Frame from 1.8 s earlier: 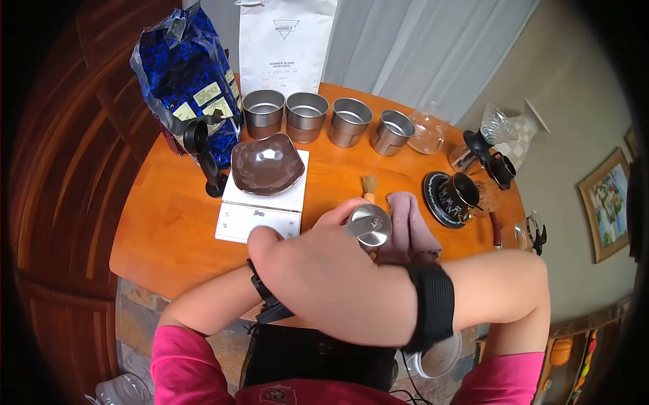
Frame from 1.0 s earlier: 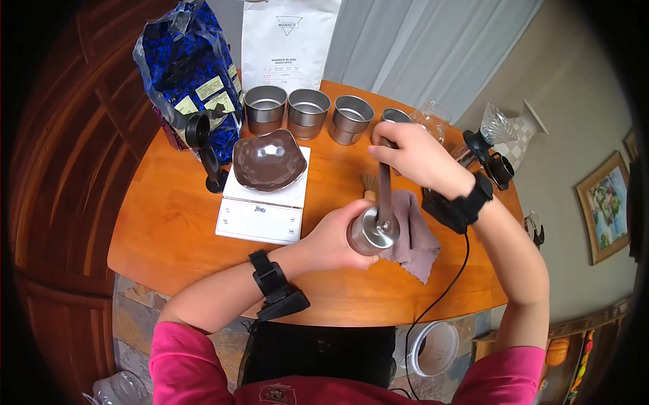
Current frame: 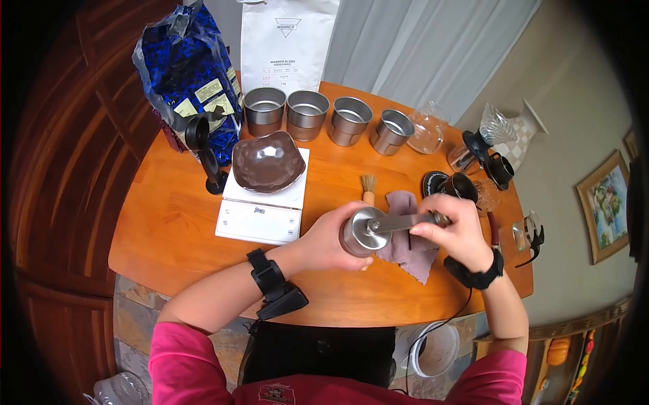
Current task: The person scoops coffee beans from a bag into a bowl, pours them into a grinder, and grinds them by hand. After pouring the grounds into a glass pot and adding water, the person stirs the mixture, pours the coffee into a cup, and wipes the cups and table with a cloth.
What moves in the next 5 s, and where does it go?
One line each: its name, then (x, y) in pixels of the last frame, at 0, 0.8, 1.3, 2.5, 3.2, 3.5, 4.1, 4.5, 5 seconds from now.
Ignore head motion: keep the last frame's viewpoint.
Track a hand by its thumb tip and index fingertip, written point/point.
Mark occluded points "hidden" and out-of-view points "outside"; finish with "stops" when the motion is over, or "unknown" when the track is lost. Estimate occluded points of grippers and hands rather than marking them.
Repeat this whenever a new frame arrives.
left hand: (367, 265)/(374, 214) (371, 263)/(375, 212) (371, 268)/(384, 225) (370, 264)/(377, 213) (370, 267)/(376, 217) (380, 262)/(382, 218) (371, 266)/(378, 218) (366, 262)/(371, 211) (368, 263)/(373, 207)
right hand: (412, 233)/(425, 219) (342, 327)/(338, 313) (298, 194)/(297, 182) (423, 250)/(447, 247) (333, 330)/(331, 319) (304, 291)/(289, 272) (341, 153)/(349, 148) (416, 188)/(419, 187) (428, 242)/(435, 237)

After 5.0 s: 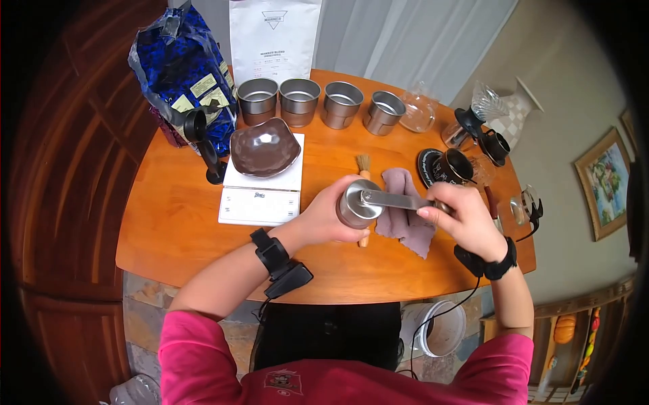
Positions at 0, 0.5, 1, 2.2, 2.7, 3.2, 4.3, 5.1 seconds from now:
right hand: (422, 213)/(430, 208) (377, 299)/(370, 276) (303, 256)/(291, 237) (416, 202)/(426, 190) (382, 283)/(391, 254) (311, 281)/(312, 270) (404, 156)/(407, 155) (408, 235)/(418, 217)

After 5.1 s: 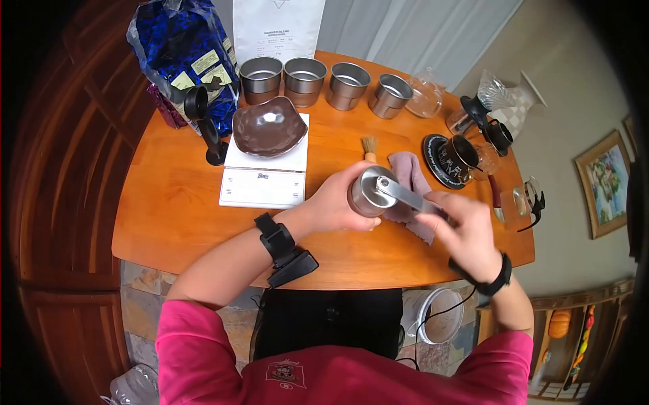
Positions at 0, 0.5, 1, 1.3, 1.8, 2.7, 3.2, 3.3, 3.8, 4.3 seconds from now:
left hand: (375, 227)/(379, 173) (378, 228)/(381, 171) (372, 229)/(380, 196) (376, 224)/(383, 173) (378, 231)/(388, 177) (380, 226)/(382, 171) (381, 223)/(384, 174) (390, 217)/(384, 173) (379, 226)/(380, 172) (374, 221)/(378, 169)
right hand: (420, 220)/(429, 202) (369, 292)/(360, 273) (290, 170)/(288, 158) (362, 109)/(370, 110) (424, 174)/(425, 155) (383, 287)/(383, 259) (320, 262)/(320, 254) (304, 241)/(303, 227) (377, 110)/(392, 114) (430, 180)/(431, 171)

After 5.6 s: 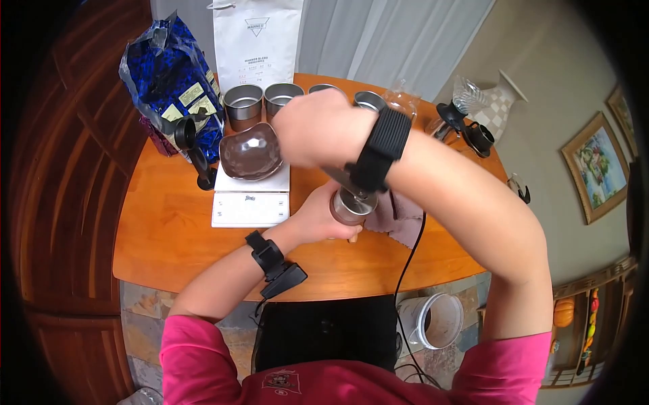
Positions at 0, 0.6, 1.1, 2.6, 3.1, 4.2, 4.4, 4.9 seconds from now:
left hand: (358, 233)/(361, 210) (360, 239)/(367, 195) (355, 231)/(358, 186) (358, 229)/(362, 188) (352, 227)/(344, 175) (359, 237)/(358, 192) (360, 231)/(357, 184) (353, 227)/(351, 180)
right hand: (304, 143)/(307, 145) (382, 176)/(381, 153) (388, 187)/(403, 172) (311, 136)/(315, 132) (425, 150)/(426, 149) (392, 224)/(414, 220) (381, 238)/(401, 236) (409, 272)/(398, 250)

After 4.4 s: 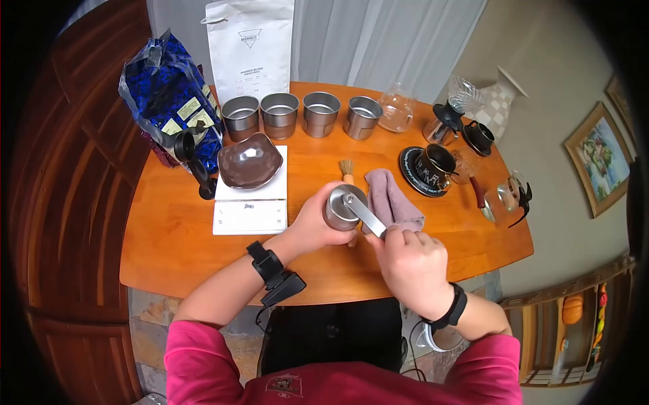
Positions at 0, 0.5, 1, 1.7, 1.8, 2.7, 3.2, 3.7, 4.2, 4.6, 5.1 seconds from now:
left hand: (355, 235)/(351, 189) (347, 231)/(345, 185) (348, 232)/(346, 189) (353, 237)/(352, 191) (353, 238)/(352, 189) (351, 234)/(349, 191) (349, 235)/(351, 202) (350, 237)/(352, 190) (350, 241)/(352, 195) (352, 235)/(346, 189) (349, 233)/(345, 189)
right hand: (374, 241)/(393, 239) (401, 275)/(389, 252) (278, 282)/(279, 272) (344, 132)/(352, 138) (363, 141)/(373, 147) (367, 282)/(363, 261) (259, 204)/(259, 191) (365, 145)/(367, 146) (390, 193)/(397, 176) (382, 237)/(393, 220) (286, 275)/(279, 258)

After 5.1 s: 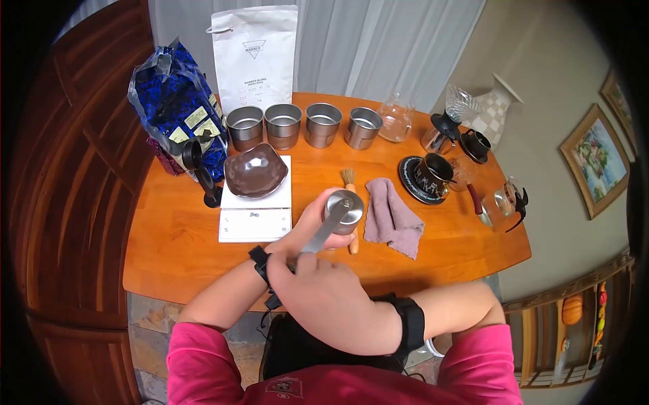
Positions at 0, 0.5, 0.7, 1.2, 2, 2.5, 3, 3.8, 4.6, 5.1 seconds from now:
left hand: (352, 239)/(348, 197) (351, 239)/(353, 202) (353, 242)/(353, 198) (354, 245)/(359, 204) (357, 245)/(353, 201) (354, 246)/(353, 208) (354, 247)/(353, 204) (356, 253)/(357, 208) (362, 248)/(358, 203) (361, 247)/(360, 208)
right hand: (295, 280)/(289, 263) (296, 161)/(297, 159) (334, 141)/(339, 143) (386, 196)/(384, 177) (354, 287)/(355, 267) (266, 236)/(267, 226) (348, 151)/(358, 152) (393, 216)/(402, 206) (366, 274)/(371, 243) (311, 291)/(312, 289)

